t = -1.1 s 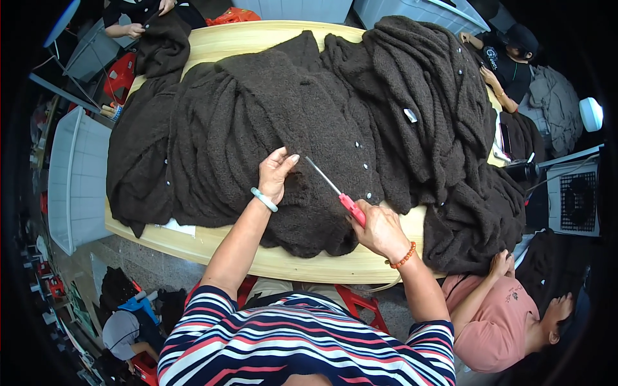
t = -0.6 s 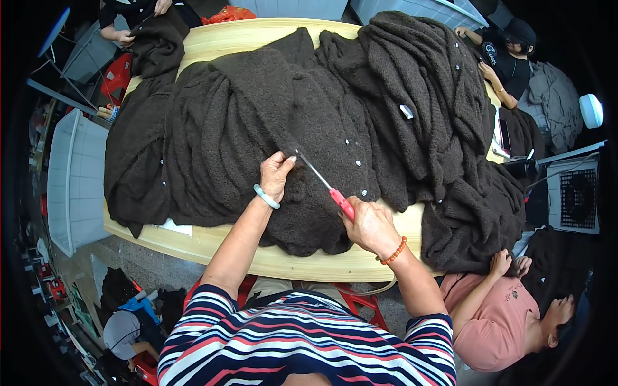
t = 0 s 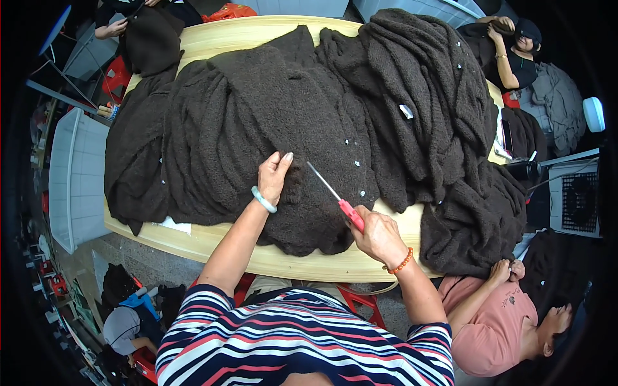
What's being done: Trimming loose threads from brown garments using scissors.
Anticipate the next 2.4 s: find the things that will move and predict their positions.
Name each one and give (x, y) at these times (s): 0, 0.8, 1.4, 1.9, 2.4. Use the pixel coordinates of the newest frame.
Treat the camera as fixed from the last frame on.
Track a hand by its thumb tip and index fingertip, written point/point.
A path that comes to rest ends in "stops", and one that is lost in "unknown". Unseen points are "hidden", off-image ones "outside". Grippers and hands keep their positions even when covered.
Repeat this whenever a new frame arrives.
red-handled trimming tool: (343, 204) (314, 232) (342, 164) (343, 172) (341, 170)
dark brown knit garment: (270, 123) (257, 131) (232, 128) (210, 139) (145, 157)
left hand: (292, 160)/(291, 163) (273, 166)/(272, 167) (212, 173)/(209, 171) (193, 184)/(188, 184) (88, 218)/(92, 201)
right hand: (351, 224)/(357, 219) (336, 249)/(339, 244) (333, 183)/(338, 172) (337, 194)/(342, 183) (335, 191)/(340, 179)

